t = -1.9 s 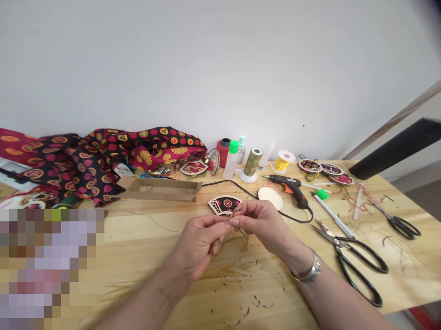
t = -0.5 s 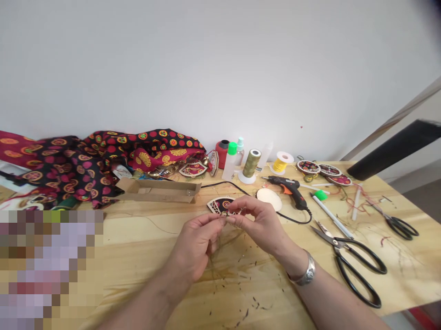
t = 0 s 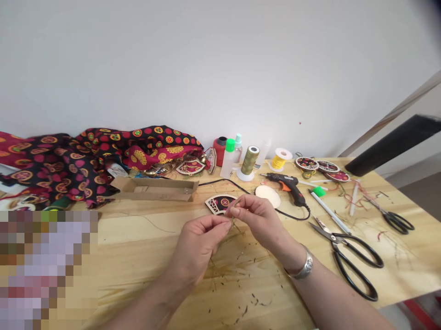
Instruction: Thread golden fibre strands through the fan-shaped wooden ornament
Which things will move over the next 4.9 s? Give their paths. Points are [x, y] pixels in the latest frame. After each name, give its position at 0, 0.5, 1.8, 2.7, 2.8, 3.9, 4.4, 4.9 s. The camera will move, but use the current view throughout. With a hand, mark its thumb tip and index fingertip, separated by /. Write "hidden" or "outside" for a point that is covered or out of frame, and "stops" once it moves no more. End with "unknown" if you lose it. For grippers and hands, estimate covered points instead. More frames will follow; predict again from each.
left hand: [231, 222]/[232, 230] [230, 220]/[233, 231] [227, 219]/[227, 221] [228, 217]/[228, 224] [227, 218]/[224, 224] [225, 227]/[233, 218] [224, 224]/[226, 202] [229, 225]/[233, 214]

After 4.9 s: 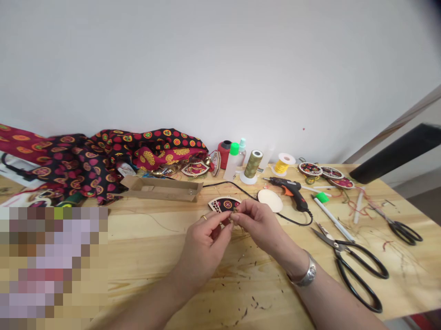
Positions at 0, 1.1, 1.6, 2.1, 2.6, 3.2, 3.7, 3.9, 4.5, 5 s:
golden fibre strands: [232, 219] [230, 221] [229, 220] [226, 218] [221, 222] [225, 219] [227, 220] [230, 219] [233, 220] [234, 220]
left hand: [231, 226]/[236, 215] [231, 224]/[232, 224] [230, 222]/[232, 223] [226, 216]/[224, 219] [222, 211]/[226, 220] [223, 215]/[217, 222] [229, 219]/[231, 223] [231, 220]/[233, 223] stops
right hand: [231, 214]/[237, 218] [231, 219]/[235, 219] [229, 218]/[232, 220] [235, 211]/[232, 220] [225, 243]/[228, 252] [238, 209]/[236, 207] [228, 213]/[228, 217] [230, 213]/[233, 219] stops

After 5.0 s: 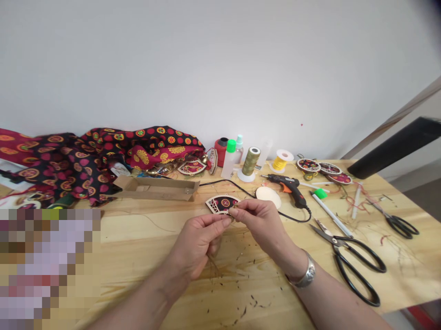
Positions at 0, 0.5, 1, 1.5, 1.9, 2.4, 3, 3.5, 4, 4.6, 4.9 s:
golden fibre strands: [231, 219] [228, 218] [227, 219] [230, 217] [232, 219] [236, 215] [229, 219] [228, 220] [228, 220] [222, 218] [217, 221]
left hand: [230, 220]/[234, 221] [227, 218]/[228, 222] [227, 218]/[226, 225] [226, 217]/[228, 220] [232, 226]/[235, 229] [221, 222]/[224, 216] [226, 227]/[231, 208] [230, 222]/[232, 221] [229, 222]/[231, 225] [219, 211]/[220, 216] [217, 210]/[216, 213]
right hand: [230, 211]/[230, 215] [229, 211]/[229, 220] [226, 215]/[232, 219] [232, 210]/[236, 212] [231, 210]/[235, 214] [238, 201]/[244, 208] [230, 216]/[232, 220] [228, 216]/[234, 219] [228, 217]/[235, 220] [230, 218]/[230, 226] [223, 233]/[222, 244]

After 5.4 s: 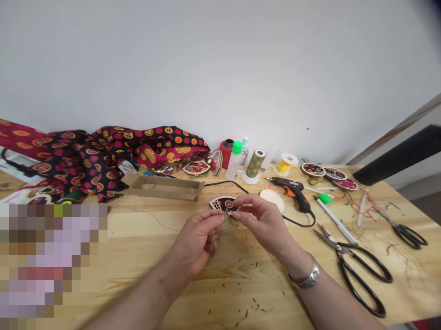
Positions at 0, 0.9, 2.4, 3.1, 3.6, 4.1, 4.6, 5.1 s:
golden fibre strands: [227, 217] [235, 221] [234, 217] [235, 218] [237, 218] [238, 219] [240, 217] [234, 219]
left hand: [226, 217]/[222, 218] [235, 224]/[236, 229] [233, 219]/[232, 224] [230, 220]/[228, 225] [235, 229]/[238, 234] [232, 232]/[240, 226] [225, 223]/[227, 201] [231, 226]/[236, 212]
right hand: [235, 214]/[234, 207] [236, 213]/[239, 221] [235, 211]/[238, 215] [236, 212]/[240, 215] [236, 212]/[240, 215] [237, 208]/[242, 212] [239, 211]/[244, 215] [235, 217]/[236, 220]

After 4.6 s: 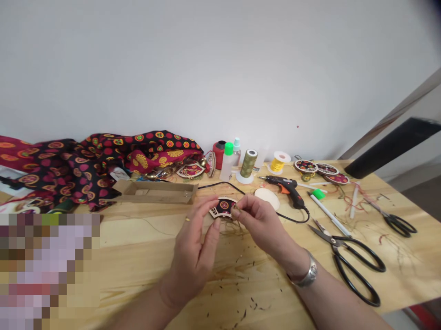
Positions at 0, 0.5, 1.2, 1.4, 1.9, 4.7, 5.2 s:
golden fibre strands: [233, 217] [228, 219] [227, 220] [226, 220] [225, 218] [228, 225] [228, 225]
left hand: [217, 224]/[219, 202] [225, 227]/[230, 212] [228, 223]/[229, 223] [228, 224]/[228, 223] [222, 219]/[221, 221] [224, 222]/[223, 223] [225, 221]/[223, 222]
right hand: [232, 211]/[237, 215] [228, 217]/[229, 221] [225, 216]/[229, 220] [225, 216]/[231, 222] [232, 214]/[224, 219] unknown

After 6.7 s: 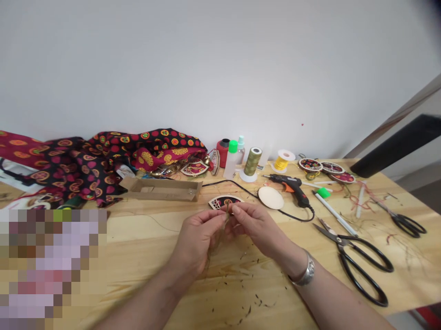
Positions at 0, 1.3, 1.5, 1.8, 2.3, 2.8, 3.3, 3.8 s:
golden fibre strands: [229, 217] [232, 216] [232, 215] [234, 216] [237, 215] [241, 218] [251, 218] [239, 216]
left hand: [229, 214]/[228, 214] [230, 215]/[230, 221] [230, 215]/[228, 221] [232, 219]/[230, 221] [232, 224]/[236, 220] [233, 237]/[243, 228] [250, 268]/[252, 260] [227, 220]/[227, 199]
right hand: [232, 207]/[223, 216] [236, 208]/[236, 214] [235, 208]/[237, 214] [235, 208]/[236, 215] [237, 205]/[238, 211] [239, 202]/[243, 210] [253, 193]/[257, 202] [239, 205]/[244, 212]

